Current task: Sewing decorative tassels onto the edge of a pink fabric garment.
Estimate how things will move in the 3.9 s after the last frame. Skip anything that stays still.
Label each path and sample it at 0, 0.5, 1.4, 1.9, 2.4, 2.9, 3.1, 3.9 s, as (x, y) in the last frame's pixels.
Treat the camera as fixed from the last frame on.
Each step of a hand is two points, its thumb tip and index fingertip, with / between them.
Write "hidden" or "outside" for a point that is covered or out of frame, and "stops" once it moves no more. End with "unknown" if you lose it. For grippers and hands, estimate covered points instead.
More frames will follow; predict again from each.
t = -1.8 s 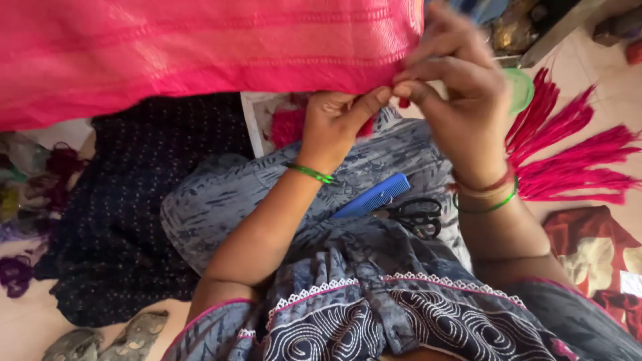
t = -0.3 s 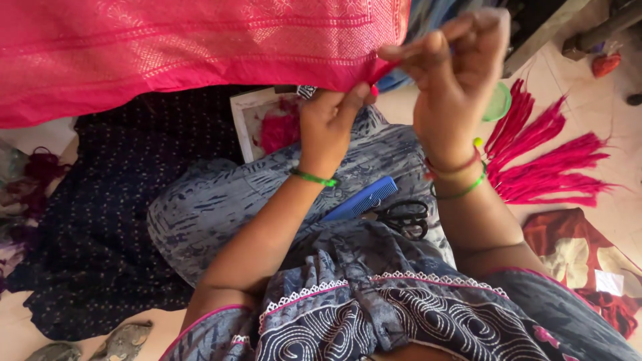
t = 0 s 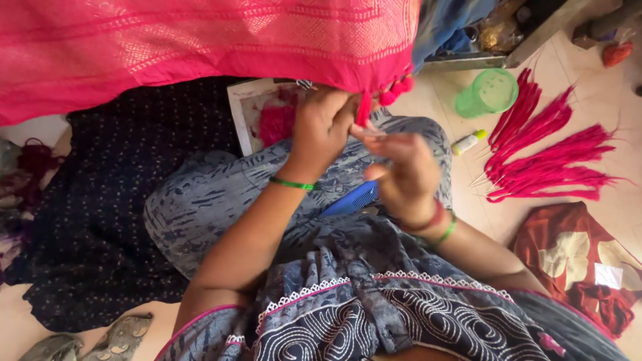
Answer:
pink saree with gold border: (206, 38) (205, 47) (220, 76) (213, 57) (212, 59) (210, 64) (211, 60) (202, 46)
blue plastic comb: (355, 199) (355, 199) (344, 172) (378, 104) (381, 123) (375, 90) (378, 107) (353, 193)
pink thread bundle with needle: (363, 110) (343, 100) (333, 99) (329, 90) (335, 100) (335, 108) (338, 99) hidden
left hand: (357, 98)/(361, 92) (336, 91)/(345, 93) (330, 76)/(328, 76) (337, 74)/(335, 75) (337, 79)/(342, 78) (337, 81)/(338, 88) (340, 80)/(346, 82) (344, 99)/(340, 86)
right hand: (371, 157)/(384, 141) (352, 72)/(345, 84) (380, 166)/(365, 158) (403, 106)/(389, 101) (394, 105)/(377, 103) (399, 97)/(378, 92) (398, 105)/(380, 98) (355, 78)/(344, 78)

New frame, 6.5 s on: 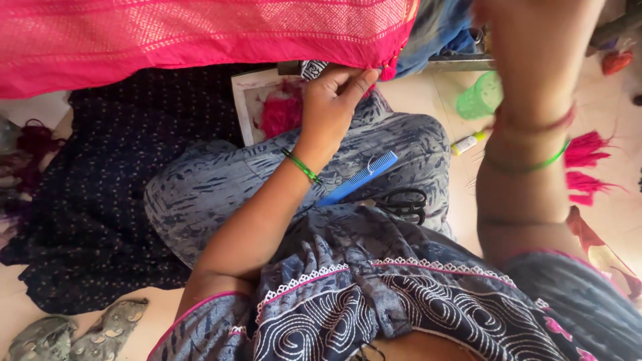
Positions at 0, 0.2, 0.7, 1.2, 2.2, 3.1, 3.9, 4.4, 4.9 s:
pink saree with gold border: (206, 32) (215, 28) (229, 32) (224, 40) (197, 43) (191, 21) (157, 10) stops
left hand: (374, 75)/(372, 73) (373, 80)/(377, 80) (346, 75)/(352, 74) (359, 84)/(368, 82) (351, 99)/(356, 98) (350, 95)/(353, 94) (365, 90)/(362, 91) (370, 93)/(366, 91) (370, 98)/(367, 95)

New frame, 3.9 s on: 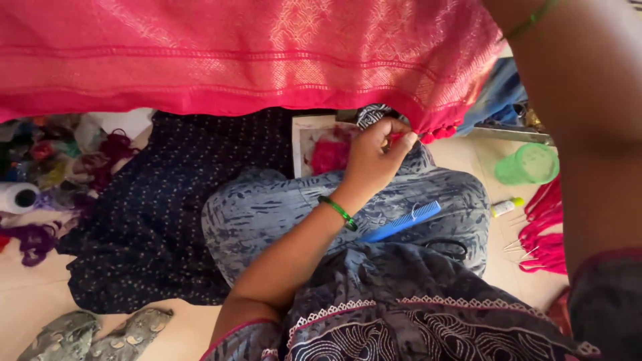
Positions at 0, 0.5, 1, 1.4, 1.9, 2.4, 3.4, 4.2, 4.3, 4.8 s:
pink saree with gold border: (251, 55) (253, 60) (249, 58) (257, 57) (291, 82) (303, 82) (314, 77) (317, 74) (316, 73) (309, 77)
pink thread bundle with needle: hidden hidden hidden hidden hidden (383, 140) (413, 135) hidden hidden hidden
thin gold thread: hidden hidden hidden (422, 148) (417, 142) (415, 136) (409, 124) hidden hidden hidden
left hand: (414, 135)/(410, 136) (419, 139)/(414, 136) (417, 143)/(414, 140) (415, 147)/(418, 148) (401, 138)/(403, 138) (406, 136)/(400, 134) (398, 115)/(394, 118) (414, 136)/(411, 132) (408, 133)/(405, 134) (403, 130)/(400, 126)

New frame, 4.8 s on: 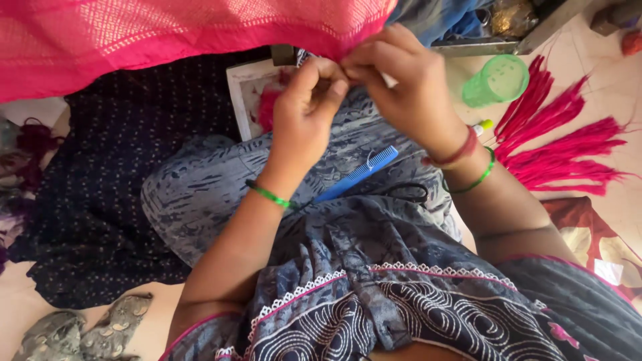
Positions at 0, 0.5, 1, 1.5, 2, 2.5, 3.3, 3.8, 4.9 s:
pink saree with gold border: (201, 27) (214, 26) (213, 29) (195, 28) (203, 34) (197, 35) (194, 28) hidden (153, 41)
black-handled scissors: (399, 194) (399, 194) (399, 194) (399, 194) (399, 194) (399, 194) (386, 188) (377, 185) (379, 109)
pink thread bundle with needle: hidden (361, 70) (353, 91) (348, 75) (338, 93) (336, 77) (334, 54) hidden hidden
thin gold thread: hidden hidden (349, 77) (338, 61) (335, 62) (350, 76) (336, 62) hidden (296, 56)
left hand: (337, 78)/(333, 74) (353, 97)/(347, 95) (329, 78)/(339, 58) (324, 67)/(317, 70) (334, 69)/(329, 69) (338, 78)/(330, 78) (318, 80)/(312, 85) (293, 57)/(288, 65) (286, 68)/(283, 67)
right hand: (353, 67)/(350, 56) (367, 52)/(370, 55) (369, 76)/(377, 69) (382, 69)/(363, 63) (347, 64)/(346, 48) (355, 64)/(353, 54) (355, 74)/(363, 72) (402, 207)/(383, 185) (412, 160)/(422, 155)

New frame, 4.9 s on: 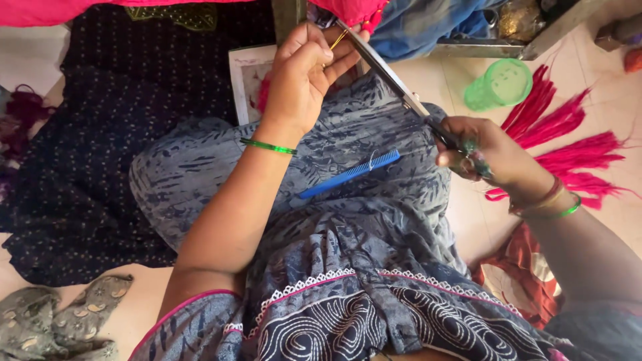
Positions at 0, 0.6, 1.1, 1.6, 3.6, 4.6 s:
pink saree with gold border: (191, 2) outside outside outside outside outside
black-handled scissors: (416, 106) (465, 79) (420, 46) (405, 46) (406, 194) (406, 194)
pink thread bundle with needle: hidden (353, 46) (351, 49) (348, 51) hidden (352, 84)
left hand: (325, 51)/(322, 50) (355, 33)/(361, 31) (344, 40)/(356, 39) (344, 40)/(354, 41) (194, 121)/(215, 102) (333, 96)/(327, 85)
right hand: (438, 163)/(446, 158) (478, 138)/(502, 106) (439, 110)/(469, 63) (426, 105)/(450, 61) (557, 48)/(523, 16) (384, 89)/(383, 88)

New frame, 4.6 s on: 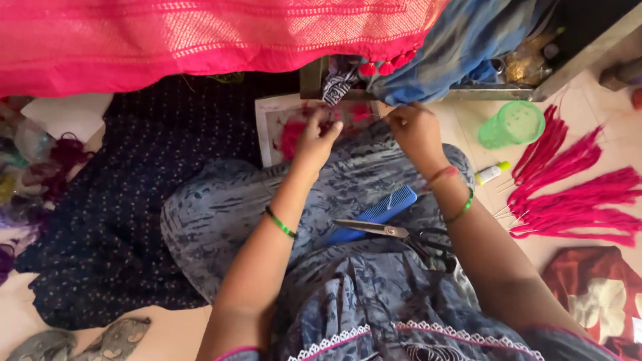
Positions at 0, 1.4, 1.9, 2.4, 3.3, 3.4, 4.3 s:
pink saree with gold border: (226, 37) (226, 37) (226, 37) (293, 44) outside outside (331, 1)
blue plastic comb: (377, 213) (377, 213) (377, 213) (377, 213) (377, 213) (377, 213) (362, 216)
pink thread bundle with needle: (359, 113) (423, 161) stops
pink thread bundle with needle: (572, 236) (572, 236) (572, 236) (575, 232) (584, 146) (543, 145) hidden
left hand: (340, 124)/(336, 113) (366, 96)/(366, 62) unknown
right hand: (392, 116)/(391, 116) (455, 140)/(463, 121) (585, 195)/(590, 195) (498, 235)/(498, 237) (567, 141)/(569, 133) (514, 169)/(515, 159) (370, 220)/(360, 210)

